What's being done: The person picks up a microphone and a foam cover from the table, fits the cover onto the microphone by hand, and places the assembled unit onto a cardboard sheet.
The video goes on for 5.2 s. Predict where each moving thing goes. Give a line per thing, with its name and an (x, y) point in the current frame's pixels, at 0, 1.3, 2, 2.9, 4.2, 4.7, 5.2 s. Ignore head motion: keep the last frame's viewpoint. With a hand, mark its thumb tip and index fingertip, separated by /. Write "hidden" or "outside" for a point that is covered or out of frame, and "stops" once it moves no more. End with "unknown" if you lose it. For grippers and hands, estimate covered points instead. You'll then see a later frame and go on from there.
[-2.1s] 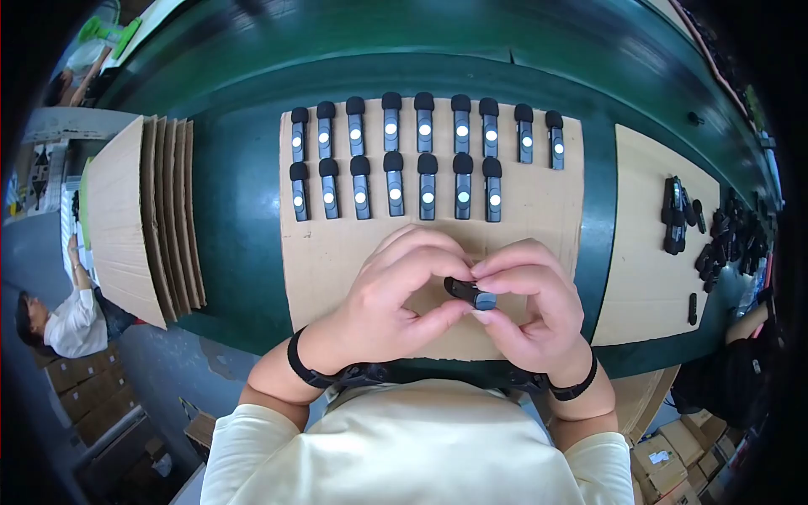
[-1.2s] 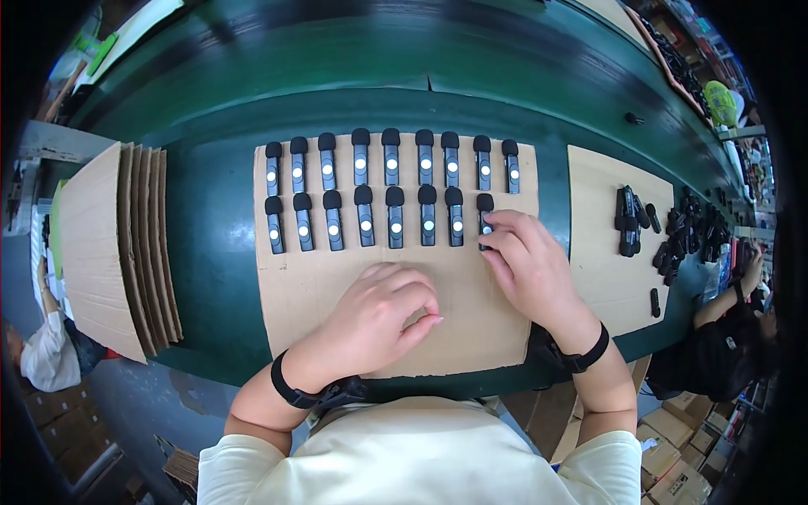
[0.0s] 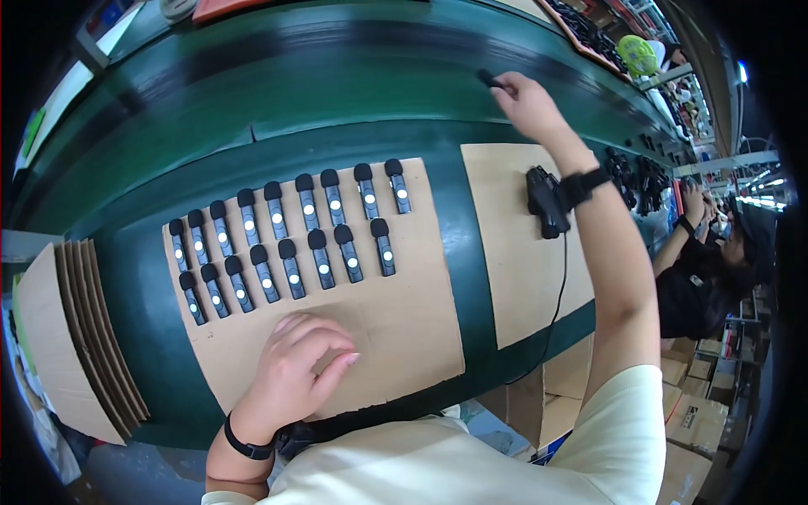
black clip microphone with foam cover: (494, 82) (332, 358) (330, 365) (324, 365) (330, 367) stops
left hand: (349, 355)/(345, 350) (348, 364)/(337, 335) (351, 372)/(339, 344) (345, 369)/(337, 342) (332, 375)/(326, 352) unknown
right hand: (494, 92)/(496, 85) (376, 359)/(366, 329) (374, 369)/(367, 335) (373, 366)/(365, 337) (378, 368)/(371, 336) (378, 368)/(371, 337) (376, 374)/(371, 337)

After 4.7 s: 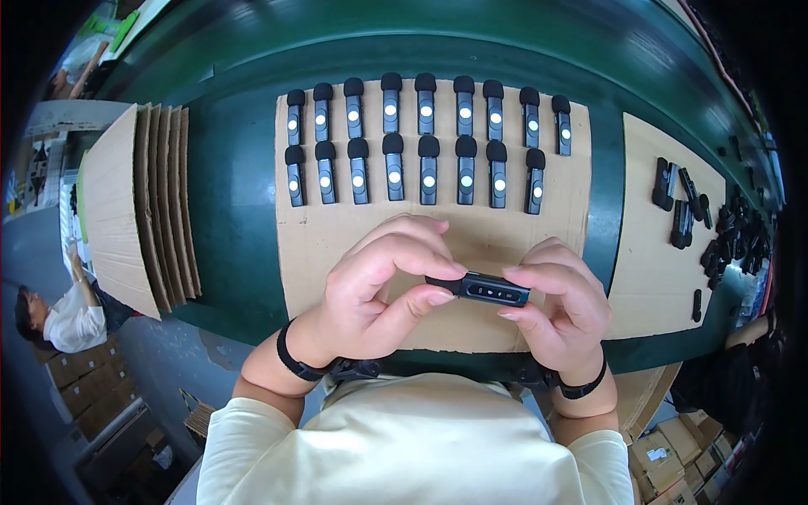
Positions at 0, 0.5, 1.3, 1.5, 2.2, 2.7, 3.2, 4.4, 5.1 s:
black clip microphone with foam cover: (477, 289) (477, 289) (476, 291) (477, 287) (481, 296) (476, 288) (470, 264) (485, 262) (441, 252)
right hand: (494, 312)/(507, 273) (490, 318)/(505, 273) (490, 316)/(503, 275) (493, 305)/(507, 268) (489, 305)/(499, 275) (490, 295)/(497, 270) (481, 283)/(489, 259) (499, 286)/(497, 260) (467, 282)/(468, 253)

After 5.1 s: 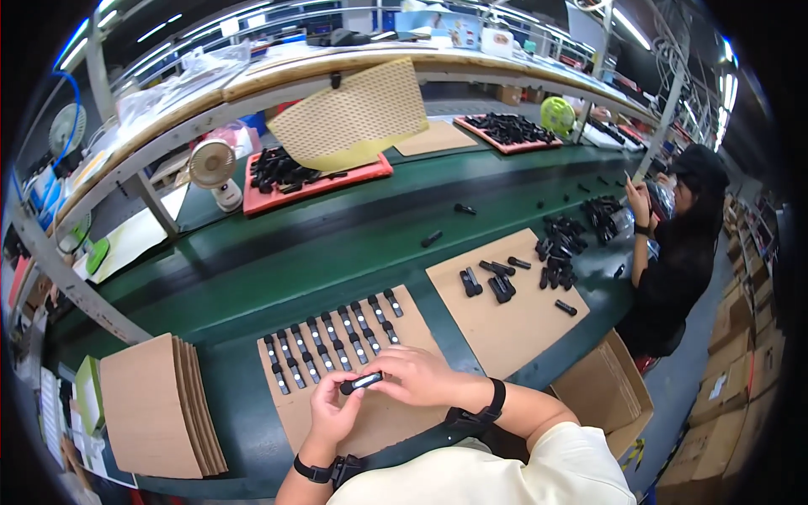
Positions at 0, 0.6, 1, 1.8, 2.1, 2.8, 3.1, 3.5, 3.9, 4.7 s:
black clip microphone with foam cover: (361, 381) (374, 381) (368, 382) (334, 380) (262, 367) (222, 342) (224, 335) (146, 246) (89, 163) (96, 162)
left hand: (362, 390)/(355, 378) (368, 390)/(361, 376) (366, 394)/(359, 379) (327, 394)/(318, 383) (266, 380)/(252, 372) (225, 356)/(208, 343) (223, 355)/(208, 337) (147, 268)/(136, 243) (88, 170)/(81, 160) (86, 173)/(81, 169)
right hand: (377, 386)/(370, 373) (386, 386)/(377, 372) (385, 385)/(376, 372) (377, 388)/(360, 374) (385, 381)/(368, 368) (384, 390)/(374, 386) (385, 388)/(377, 385) (387, 386)/(382, 382) stops

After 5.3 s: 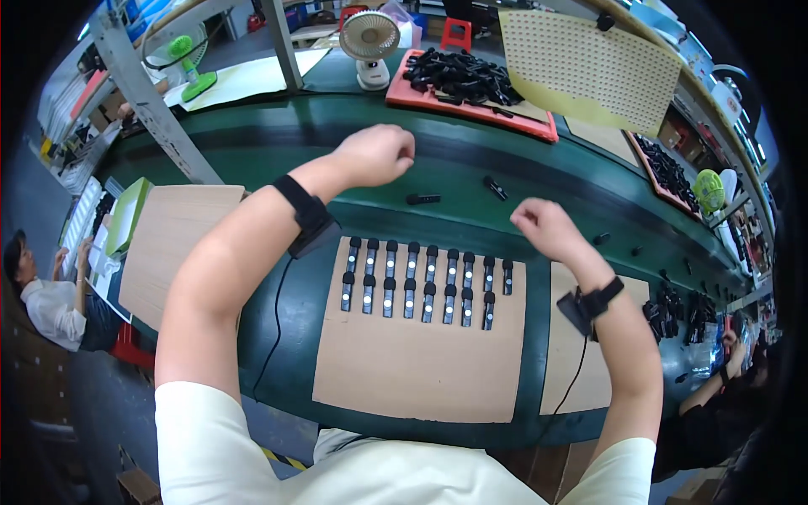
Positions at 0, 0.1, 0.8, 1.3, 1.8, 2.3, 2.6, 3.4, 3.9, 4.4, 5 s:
black clip microphone with foam cover: (423, 198) (423, 198) (415, 178) (407, 323) (415, 362) (419, 360) (418, 361) (416, 361) (432, 372) (433, 375) (429, 368)
black clip microphone with foam cover: (495, 188) (495, 188) (485, 195) (480, 326) (467, 343) (465, 346) (469, 346) (467, 348) (450, 361) (448, 363) (497, 324)
left hand: (405, 163)/(403, 154) (408, 183)/(405, 174) (413, 189)/(408, 184) (398, 328)/(406, 314) (423, 370)/(423, 348) (423, 367)/(424, 344) (422, 370)/(423, 349) (423, 368)/(426, 346) (427, 379)/(438, 358) (434, 380)/(438, 361) (430, 374)/(436, 355)
right hand: (514, 220)/(516, 219) (509, 203)/(513, 204) (497, 210)/(499, 202) (477, 356)/(482, 335) (466, 373)/(469, 351) (465, 373)/(469, 350) (464, 374)/(468, 350) (466, 374)/(468, 353) (446, 386)/(446, 362) (444, 381)/(447, 362) (507, 344)/(507, 328)

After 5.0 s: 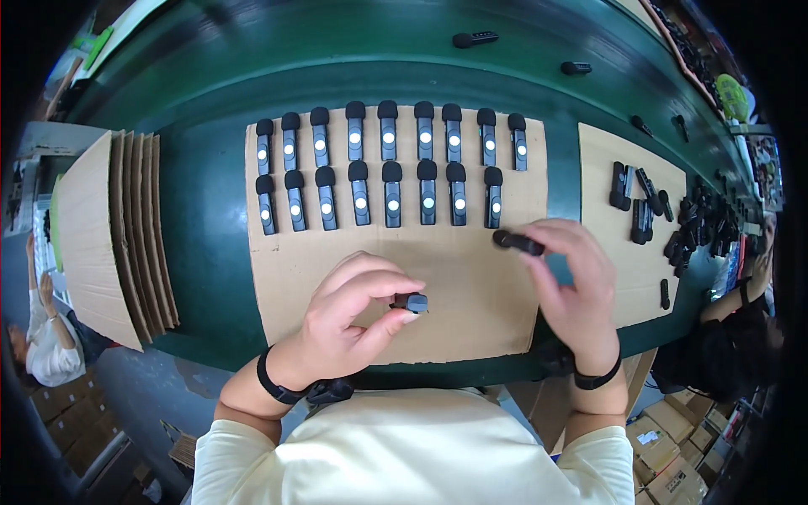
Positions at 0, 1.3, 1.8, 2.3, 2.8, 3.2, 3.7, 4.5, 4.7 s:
black clip microphone with foam cover: (409, 303) (281, 287) (279, 260) (272, 261) stops
black clip microphone with foam cover: (519, 242) (525, 198) stops
black clip microphone with foam cover: (475, 39) (475, 39) (475, 39) (475, 39) (326, 34) (313, 38) (288, 206) (364, 307) (367, 310)
black clip microphone with foam cover: (576, 68) (576, 68) (576, 68) (576, 68) (462, 30) (465, 32) (445, 285) (430, 311) (430, 311)
left hand: (411, 316)/(415, 289) (285, 316)/(281, 312) (282, 301)/(283, 288) (252, 248)/(238, 228) (309, 43)/(304, 30) (308, 47)/(303, 34) (285, 230)/(267, 187) (357, 320)/(345, 293) (359, 323)/(349, 298)
right hand: (528, 256)/(529, 234) (540, 227)/(534, 210) (542, 227)/(537, 211) (560, 200)/(554, 171) (486, 37)/(475, 18) (489, 56)/(481, 38) (461, 289)/(470, 247) (438, 319)/(440, 288) (438, 318)/(440, 288)

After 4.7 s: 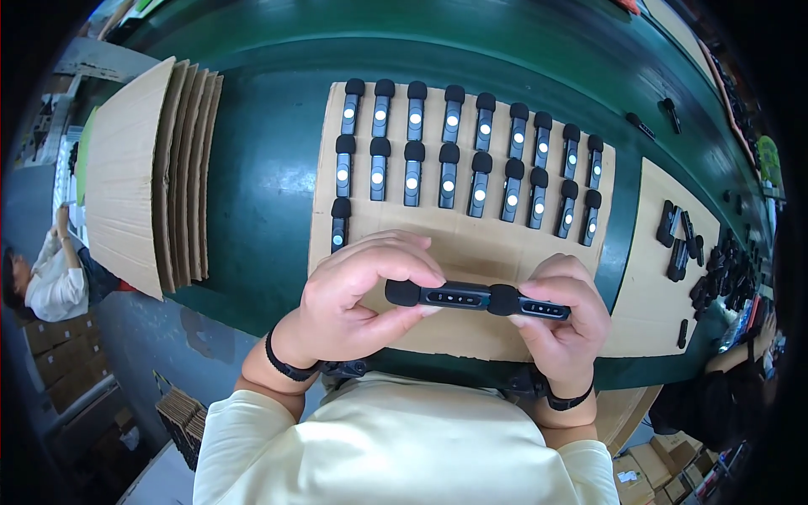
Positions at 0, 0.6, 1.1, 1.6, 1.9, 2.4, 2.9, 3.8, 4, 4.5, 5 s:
black clip microphone with foam cover: (437, 295) (441, 301) (469, 301) (468, 302) (467, 311) (375, 245) (378, 235) stops
black clip microphone with foam cover: (528, 304) (506, 310) (485, 312) (495, 309) (485, 317) (394, 254) (395, 243) (403, 225) stops
black clip microphone with foam cover: (670, 115) (670, 115) (670, 115) (670, 115) (670, 115) (670, 115) (670, 115) (577, 45) (571, 42) (469, 279) (471, 292)
left hand: (431, 307)/(432, 280) (443, 307)/(454, 280) (462, 314)/(483, 272) (464, 308)/(473, 283) (457, 317)/(464, 289) (374, 282)/(378, 271) (375, 286)/(383, 270) (377, 286)/(375, 273) (390, 288)/(387, 273) (455, 303)/(456, 255) (451, 306)/(455, 272)
right hand: (505, 314)/(520, 285) (504, 315)/(511, 287) (479, 319)/(490, 277) (476, 315)/(488, 289) (469, 318)/(482, 292) (430, 283)/(423, 264) (425, 286)/(412, 267) (589, 60)/(597, 50) (578, 60)/(589, 52) (488, 298)/(506, 262) (474, 316)/(488, 276)

